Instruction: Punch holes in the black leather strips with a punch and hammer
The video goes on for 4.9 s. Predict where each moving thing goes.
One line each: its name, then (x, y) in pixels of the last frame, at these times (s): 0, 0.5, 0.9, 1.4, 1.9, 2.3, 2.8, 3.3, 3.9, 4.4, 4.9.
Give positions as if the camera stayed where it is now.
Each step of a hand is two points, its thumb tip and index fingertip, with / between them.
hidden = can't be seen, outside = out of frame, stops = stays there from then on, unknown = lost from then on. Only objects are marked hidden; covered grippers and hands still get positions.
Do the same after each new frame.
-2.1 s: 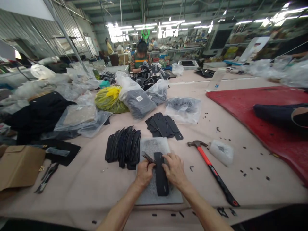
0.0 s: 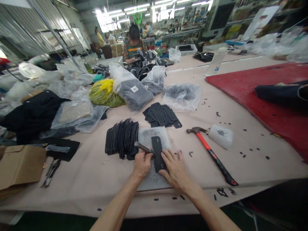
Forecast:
red and black claw hammer: (210, 151) (210, 151) (210, 151) (210, 151) (207, 152) (224, 143) (199, 166) (216, 169) (208, 152) stops
metal hole punch: (145, 148) (149, 151) (149, 152) (154, 153) (158, 152) (159, 151) (159, 151) (159, 151) (156, 153) (140, 148) (145, 149)
black leather strip: (158, 155) (156, 147) stops
left hand: (151, 153)/(153, 151) (154, 155)/(157, 153) (155, 155)/(158, 153) (156, 156)/(160, 152) (156, 158)/(159, 157) (155, 158)/(158, 157) (155, 158)/(158, 157) (155, 158)/(158, 157) (156, 157)/(159, 154) (148, 149)/(151, 149) (151, 153)/(154, 151)
right hand: (161, 169)/(159, 154) (162, 161)/(160, 149) (163, 161)/(160, 148) (165, 160)/(161, 148) (206, 159)/(208, 160) (212, 153)/(212, 159) (204, 172)/(212, 176) (209, 172)/(218, 177) (175, 157)/(171, 146) (163, 160)/(159, 154) (163, 161)/(158, 157)

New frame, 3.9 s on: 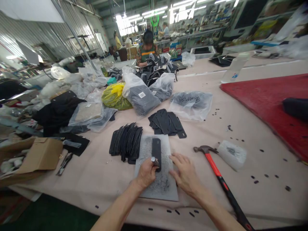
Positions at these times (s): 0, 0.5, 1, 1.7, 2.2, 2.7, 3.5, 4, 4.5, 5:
metal hole punch: (155, 162) (140, 154) (145, 156) (149, 157) (147, 157) (136, 159) stops
black leather strip: (156, 153) (157, 154) (156, 154) (154, 154) (154, 154) (158, 152) (154, 124) hidden hidden hidden
left hand: (155, 166)/(159, 163) (148, 157)/(151, 157) (150, 161)/(154, 159) (150, 162)/(154, 160) (149, 162)/(153, 159) (141, 161)/(144, 159) stops
right hand: (174, 169)/(171, 157) (162, 169)/(158, 163) (161, 170)/(157, 165) (198, 216)/(194, 210) (189, 186)/(189, 183) (162, 158)/(166, 149) (153, 129)/(155, 133) (139, 141)/(142, 142) unknown

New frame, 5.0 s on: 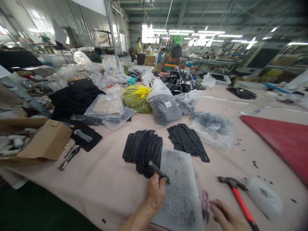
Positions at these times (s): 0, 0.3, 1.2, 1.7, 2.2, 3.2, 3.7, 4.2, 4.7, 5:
red and black claw hammer: (247, 214) (247, 214) (247, 214) (247, 214) (247, 214) (247, 214) (258, 221) (254, 215) (304, 196) (274, 194)
metal hole punch: (159, 172) (162, 175) (159, 172) (162, 167) (180, 162) (183, 166) (184, 166) (188, 166) stops
black leather strip: hidden hidden (182, 181) (180, 189) (180, 187) (180, 188) (181, 192) stops
left hand: (163, 178)/(165, 176) (164, 181)/(167, 178) (164, 178)/(166, 177) (168, 174)/(169, 175) (183, 167)/(186, 167) (184, 168)/(187, 168) (183, 170)/(186, 169) (184, 171)/(186, 171) stops
right hand: (202, 193)/(200, 192) (162, 157)/(162, 161) (189, 182)/(191, 186) (183, 194)/(182, 177) (181, 205)/(182, 184) (182, 206)/(184, 182) (248, 220)/(249, 214) (252, 206)/(248, 214) (287, 199)/(286, 209) (276, 199)/(280, 211)

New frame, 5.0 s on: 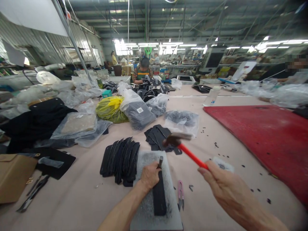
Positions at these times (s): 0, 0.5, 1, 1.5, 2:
red and black claw hammer: (204, 167) (206, 180) (211, 187) stops
metal hole punch: (160, 163) (160, 163) (157, 163) (148, 166) (149, 167)
left hand: (158, 169)/(160, 169) (158, 169)/(161, 168) (157, 165)/(158, 166) (153, 171)/(155, 170) (152, 172)/(155, 170)
right hand: (200, 170)/(207, 178) (205, 179)/(209, 190) (156, 193)/(158, 176) (162, 178)/(161, 170) (161, 171)/(159, 169)

